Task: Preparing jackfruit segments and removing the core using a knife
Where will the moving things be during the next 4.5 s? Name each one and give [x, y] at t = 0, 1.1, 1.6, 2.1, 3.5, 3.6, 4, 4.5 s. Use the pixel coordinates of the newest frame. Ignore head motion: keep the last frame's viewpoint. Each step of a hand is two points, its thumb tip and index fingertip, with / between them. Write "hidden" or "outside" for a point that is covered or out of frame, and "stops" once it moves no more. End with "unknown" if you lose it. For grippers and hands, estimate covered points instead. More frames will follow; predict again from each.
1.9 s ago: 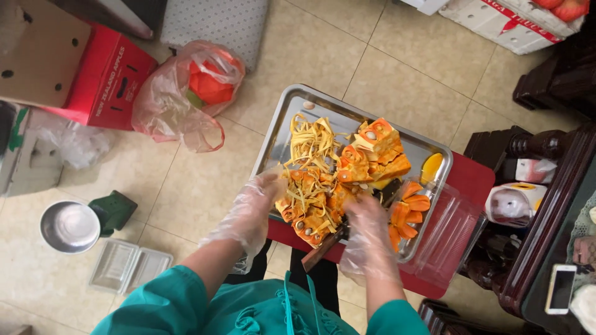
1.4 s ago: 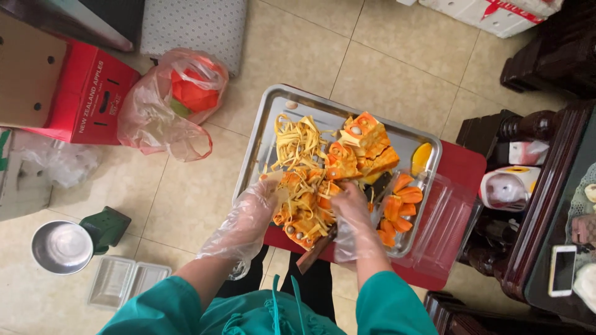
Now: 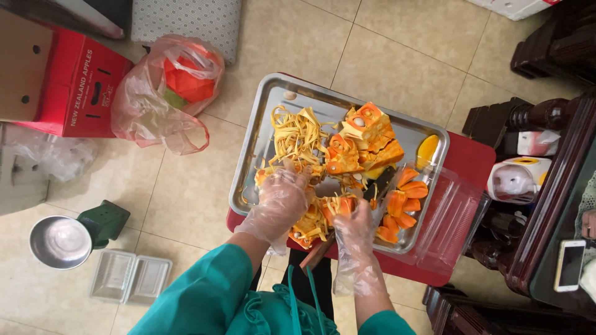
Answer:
small jackfruit chunk with pale fibers: [340, 207] [340, 205] [356, 235] [376, 258] [334, 302] [340, 298] [339, 267] [286, 209]
large fibrous jackfruit section with seeds: [300, 207] [297, 201] [296, 201] [299, 270] stops
left hand: [308, 193]/[305, 178] [323, 219]/[314, 183] [321, 221]/[314, 180] [322, 269]/[298, 176] [335, 308]/[359, 236] [331, 304]/[358, 237] [337, 232]/[340, 230] [287, 195]/[304, 195]
right hand: [336, 224]/[351, 205] [332, 213]/[352, 201] [352, 247]/[374, 231] [382, 258]/[430, 228] [345, 315]/[350, 255] [349, 300]/[352, 249] [385, 286]/[385, 191] [374, 229]/[374, 195]

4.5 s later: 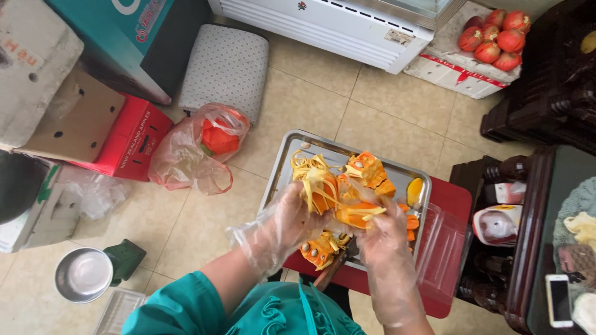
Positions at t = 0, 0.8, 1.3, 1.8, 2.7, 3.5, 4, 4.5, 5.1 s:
small jackfruit chunk with pale fibers: [319, 186] [327, 193] [334, 208] [332, 212] [312, 200] [340, 206] [339, 209] [336, 213] [340, 198]
left hand: [318, 181]/[326, 187] [325, 200]/[338, 201] [320, 225]/[345, 207] [317, 232]/[344, 216] [297, 214]/[323, 199] [343, 241]/[350, 225] [333, 218]/[345, 210] [326, 221]/[337, 217] [346, 208]/[349, 185]
right hand: [372, 215]/[371, 194] [374, 213]/[379, 205] [351, 227]/[360, 218] [357, 218]/[358, 216] [346, 212]/[353, 204] [363, 213]/[363, 217] [362, 209]/[361, 208] [352, 216]/[357, 200] [348, 225]/[348, 214]

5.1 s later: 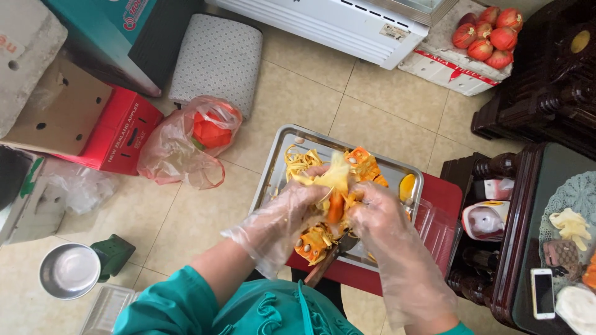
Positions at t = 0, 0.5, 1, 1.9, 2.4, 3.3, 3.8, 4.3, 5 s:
small jackfruit chunk with pale fibers: [333, 189] [329, 186] [324, 187] [311, 178] [315, 182] [304, 170] [289, 165] [281, 170] [283, 163]
orange jackfruit pod: hidden hidden hidden [308, 181] [315, 183] [303, 169] [290, 164] [282, 169] [285, 160]
left hand: [340, 199]/[342, 176] [334, 208]/[329, 160] [325, 206]/[330, 155] [306, 171]/[326, 153] [313, 170]/[327, 159] [303, 160]/[314, 177] [280, 157]/[302, 159] [270, 158]/[290, 160] [275, 152]/[284, 149]
right hand: [341, 216]/[341, 205] [351, 208]/[348, 184] [356, 198]/[352, 198] [359, 202]/[367, 195] [335, 202]/[338, 202] [323, 220]/[327, 223] [334, 201]/[341, 212] [332, 214]/[333, 194] [314, 229]/[309, 230]

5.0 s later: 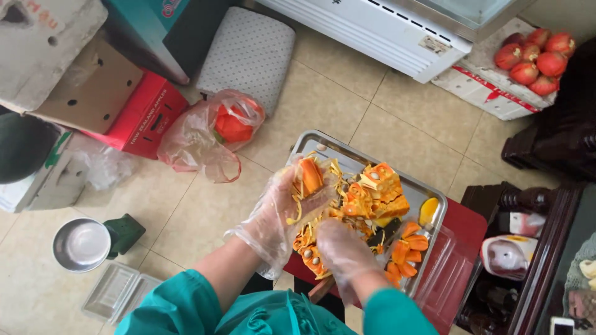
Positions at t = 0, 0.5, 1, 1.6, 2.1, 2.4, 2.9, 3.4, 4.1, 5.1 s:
small jackfruit chunk with pale fibers: [308, 178] [325, 186] [337, 210] [330, 195] [323, 182] [320, 181] [324, 185] [328, 189] [337, 198] [331, 209]
orange jackfruit pod: [310, 175] [337, 190] [364, 212] [362, 206] [362, 213] [363, 210] [365, 224] [365, 219] [364, 219] [393, 219]
left hand: [301, 166]/[311, 163] [332, 180]/[330, 167] [336, 218]/[348, 218] [355, 216]/[346, 212] [343, 194]/[332, 206] [335, 183]/[339, 188] [321, 178]/[321, 176] [353, 209]/[350, 200] [355, 219]/[361, 199] [347, 226]/[350, 205]
right hand: [330, 248]/[324, 248] [336, 221]/[328, 217] [375, 216]/[365, 187] [365, 223]/[370, 192] [367, 231]/[374, 204] [361, 223]/[365, 202] [359, 229]/[368, 217] [361, 231]/[365, 209] [347, 237]/[357, 198] [399, 211]/[397, 209]

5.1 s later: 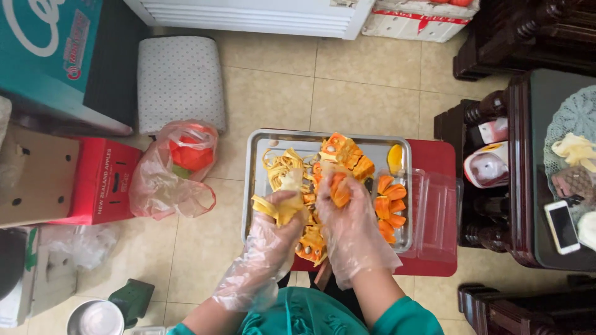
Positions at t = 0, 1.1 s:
orange jackfruit pod: [340, 191] [395, 218]
right hand: [341, 181]/[340, 180] [396, 224]/[399, 217]

